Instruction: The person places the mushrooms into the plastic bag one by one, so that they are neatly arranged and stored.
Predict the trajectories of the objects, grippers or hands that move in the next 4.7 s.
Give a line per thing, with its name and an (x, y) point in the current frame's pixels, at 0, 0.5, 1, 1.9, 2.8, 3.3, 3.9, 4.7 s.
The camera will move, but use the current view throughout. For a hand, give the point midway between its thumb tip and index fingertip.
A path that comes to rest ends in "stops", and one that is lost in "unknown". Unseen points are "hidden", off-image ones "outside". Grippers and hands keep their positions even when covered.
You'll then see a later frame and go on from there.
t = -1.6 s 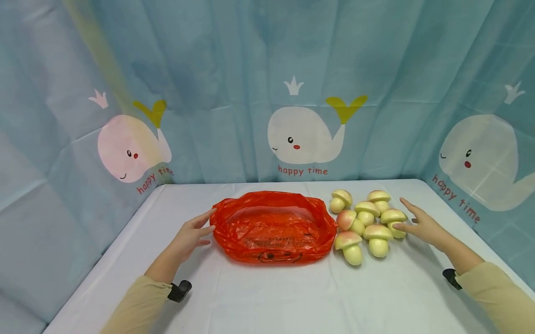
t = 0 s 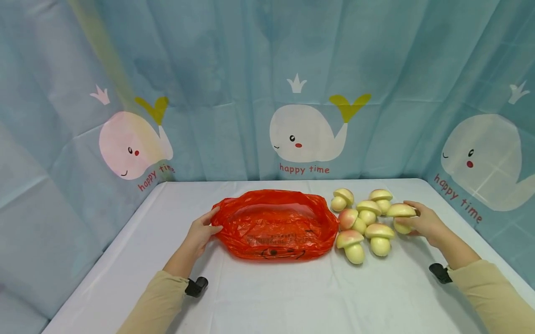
pale yellow toy mushroom: (402, 217) (400, 208) (391, 199) (355, 194) (322, 193) (309, 194) (286, 202) (266, 209)
right hand: (400, 211) (399, 207) (387, 198) (350, 194) (319, 194) (304, 197) (281, 204) (267, 214)

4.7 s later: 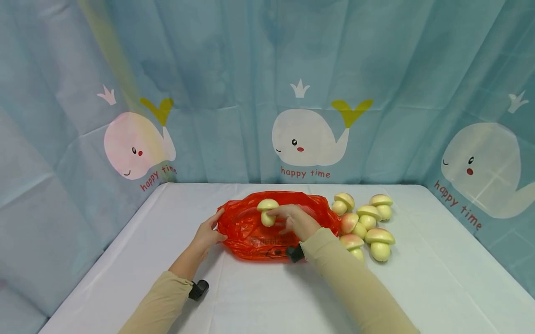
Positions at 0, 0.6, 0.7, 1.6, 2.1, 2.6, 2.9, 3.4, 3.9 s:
right hand: (267, 216) (262, 218) (261, 218) (262, 215) (271, 210) (287, 202) (302, 198) (328, 196) (357, 198)

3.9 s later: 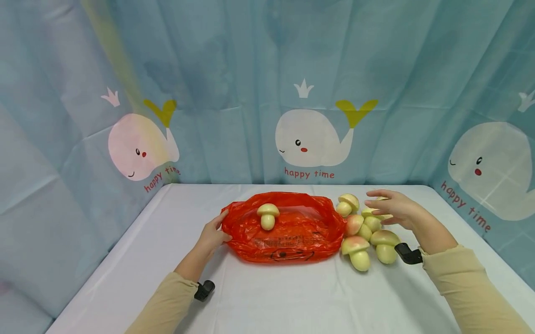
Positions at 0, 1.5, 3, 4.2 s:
pale yellow toy mushroom with pink-tinged cap: (385, 246) (386, 246) (376, 220) (340, 202)
right hand: (362, 200) (381, 237) (375, 211) (338, 196)

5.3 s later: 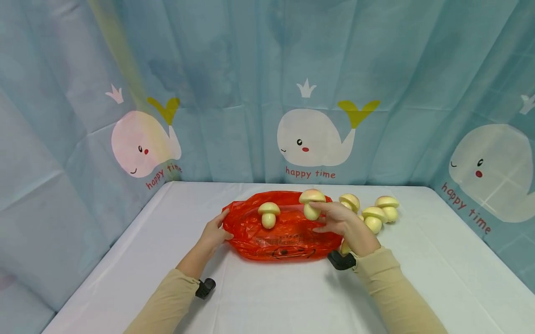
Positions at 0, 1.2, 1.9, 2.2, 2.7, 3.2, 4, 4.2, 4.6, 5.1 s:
pale yellow toy mushroom with pink-tinged cap: (312, 203) (292, 212) stops
right hand: (305, 204) (290, 213) (289, 216) (290, 217) (297, 212) (314, 208) (344, 215) (348, 220) (351, 229) (352, 236)

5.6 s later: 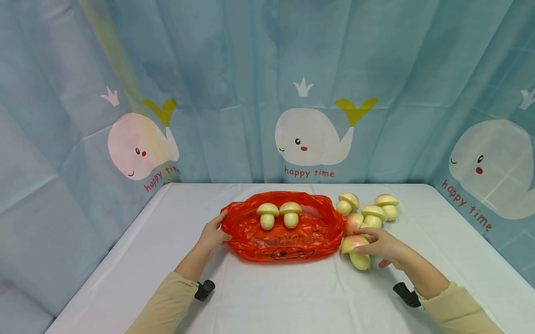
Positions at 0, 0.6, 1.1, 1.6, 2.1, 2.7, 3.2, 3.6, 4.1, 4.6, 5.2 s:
pale yellow toy mushroom with pink cap: (356, 251) (356, 252) (352, 237) (345, 229) (334, 221) (318, 212) (316, 211) (315, 212) stops
right hand: (351, 241) (350, 245) (347, 230) (340, 222) (330, 214) (317, 212) (315, 215) (314, 218) (312, 216) (310, 221) (319, 219)

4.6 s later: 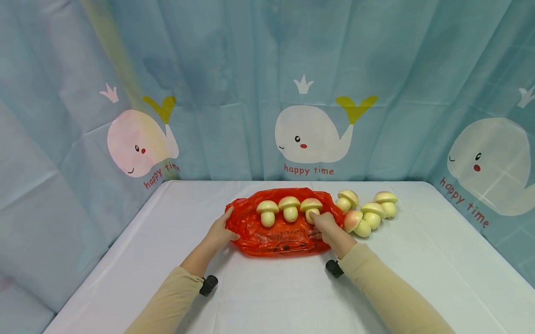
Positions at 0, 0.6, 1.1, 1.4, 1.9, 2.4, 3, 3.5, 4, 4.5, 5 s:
right hand: (310, 218) (319, 216) (315, 210) (289, 205) (264, 214) (255, 215) (257, 214) (278, 211) (270, 215) (292, 212) (301, 212)

